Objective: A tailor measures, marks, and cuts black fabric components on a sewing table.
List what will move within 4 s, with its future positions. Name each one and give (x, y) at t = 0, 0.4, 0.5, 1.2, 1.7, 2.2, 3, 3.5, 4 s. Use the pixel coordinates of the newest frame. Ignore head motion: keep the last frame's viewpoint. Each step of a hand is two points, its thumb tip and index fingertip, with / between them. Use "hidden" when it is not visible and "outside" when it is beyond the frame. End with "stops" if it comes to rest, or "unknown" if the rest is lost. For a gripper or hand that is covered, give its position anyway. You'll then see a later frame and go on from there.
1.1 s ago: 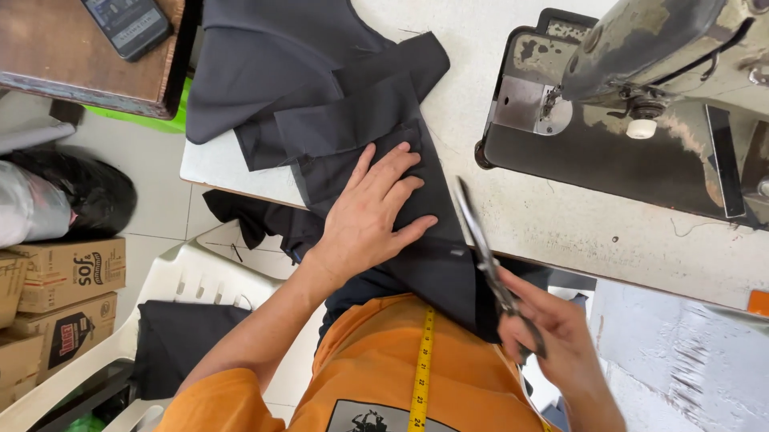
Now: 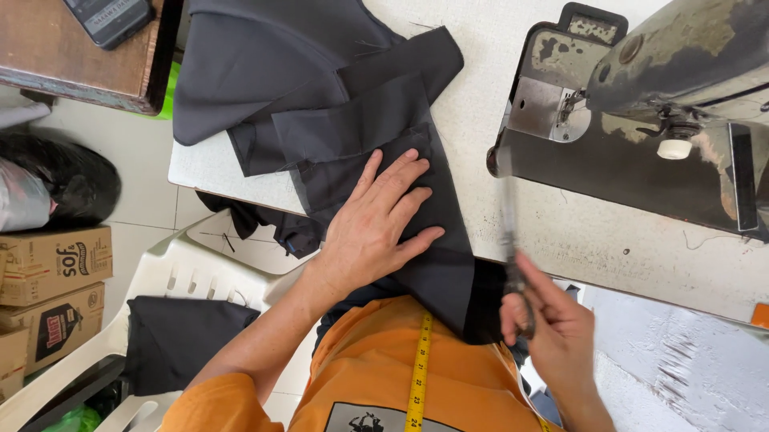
large metal scissors: (513, 266) (711, 208) (721, 214) stops
black fabric panel with pocket: (354, 144) (338, 143) (306, 154) (297, 177) outside outside (432, 170) (495, 142) (498, 206)
left hand: (443, 225)/(427, 195) (373, 174)/(354, 142) (289, 118)/(221, 66) (236, 169)/(191, 146) unknown
right hand: (520, 299)/(525, 250) (665, 254)/(701, 224) (624, 231)/(647, 196) (289, 89)/(300, 105) outside unknown

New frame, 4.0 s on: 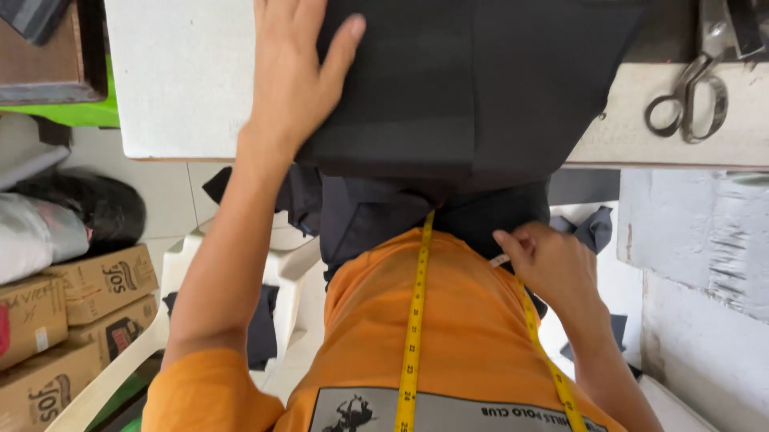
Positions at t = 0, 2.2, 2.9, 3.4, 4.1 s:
black fabric panel with pocket: (439, 96) (426, 25) stops
yellow measuring tape: (413, 330) (418, 117) (418, 108) (393, 72) (387, 39)
red tailor's chalk: hidden outside (457, 46) (387, 27) outside
left hand: (354, 30)/outside outside outside outside outside
right hand: (500, 232)/(514, 249) outside (456, 60)/(443, 46) (373, 81)/(417, 87) outside

